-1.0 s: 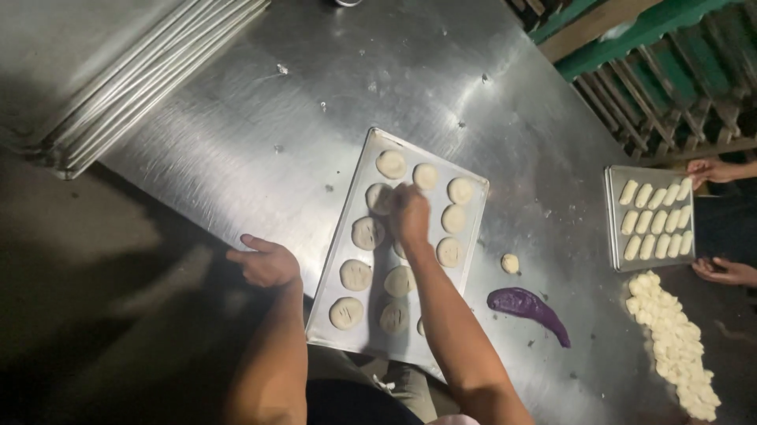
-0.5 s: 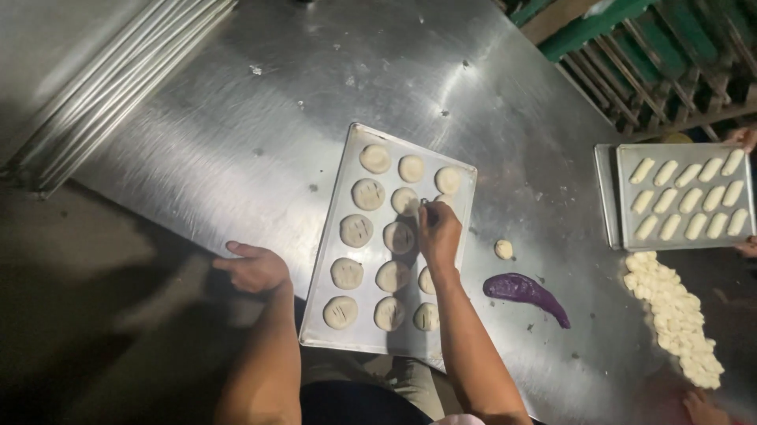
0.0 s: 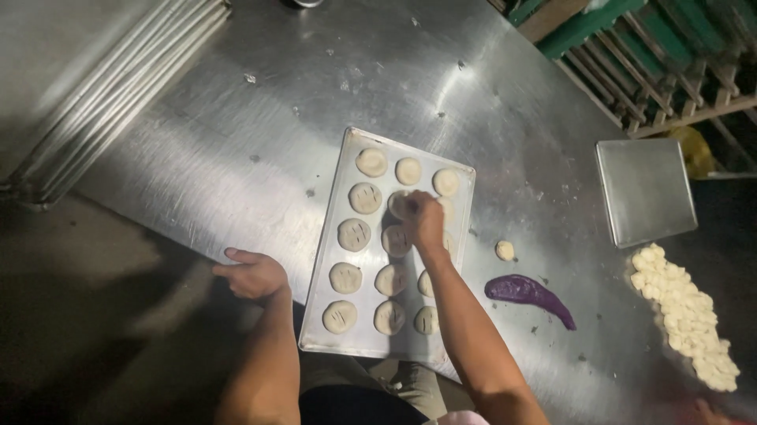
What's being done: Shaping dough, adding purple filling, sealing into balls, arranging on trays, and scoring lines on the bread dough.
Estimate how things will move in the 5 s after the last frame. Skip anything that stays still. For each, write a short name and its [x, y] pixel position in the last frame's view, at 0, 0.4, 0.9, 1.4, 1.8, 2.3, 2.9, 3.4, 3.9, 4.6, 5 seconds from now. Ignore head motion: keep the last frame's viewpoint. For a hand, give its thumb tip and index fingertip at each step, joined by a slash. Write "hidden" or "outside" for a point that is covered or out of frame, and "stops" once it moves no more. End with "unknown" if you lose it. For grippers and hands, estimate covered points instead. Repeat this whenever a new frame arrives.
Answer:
small metal scoring blade: [405, 198] [409, 198] [442, 199] [438, 200] [445, 202] [448, 197] [442, 173] [459, 176] [447, 163] [409, 156] [419, 156]
left hand: [230, 248]/[222, 266] [233, 250]/[220, 268] [233, 249]/[224, 266] [229, 254]/[215, 273] [229, 252]/[216, 269] [226, 253]/[210, 272] [223, 259]/[211, 277] [215, 257]/[200, 276] [214, 250]/[200, 269] [215, 248]/[209, 264] [215, 244]/[211, 257]
right hand: [404, 204]/[408, 200] [411, 203]/[414, 200] [438, 200]/[439, 200] [443, 207]/[445, 205] [451, 205]/[454, 205] [450, 203]/[454, 202] [444, 181]/[448, 180] [455, 178]/[459, 179] [443, 166]/[448, 166] [409, 164]/[412, 163] [418, 162]/[419, 161]

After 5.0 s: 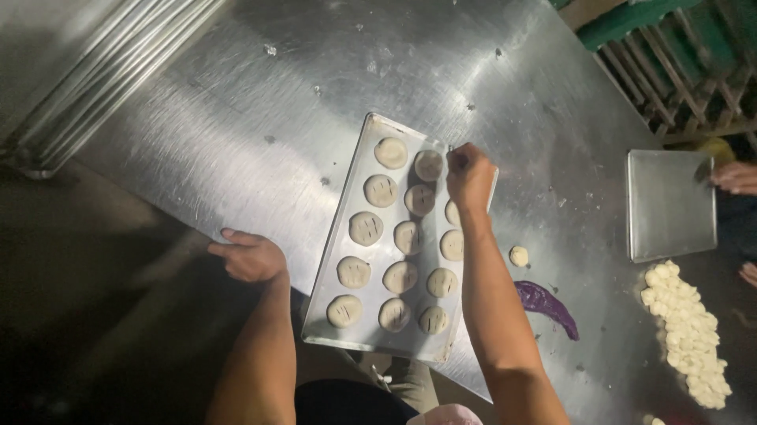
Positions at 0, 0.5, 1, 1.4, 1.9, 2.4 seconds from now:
small metal scoring blade: [451, 150] [432, 140] [387, 147] [390, 142] [404, 145] [491, 249]
right hand: [449, 156]/[450, 155] [431, 149]/[436, 151] [392, 151]/[393, 145] [395, 150]/[398, 149] [408, 150]/[411, 148] [495, 253]/[491, 257]

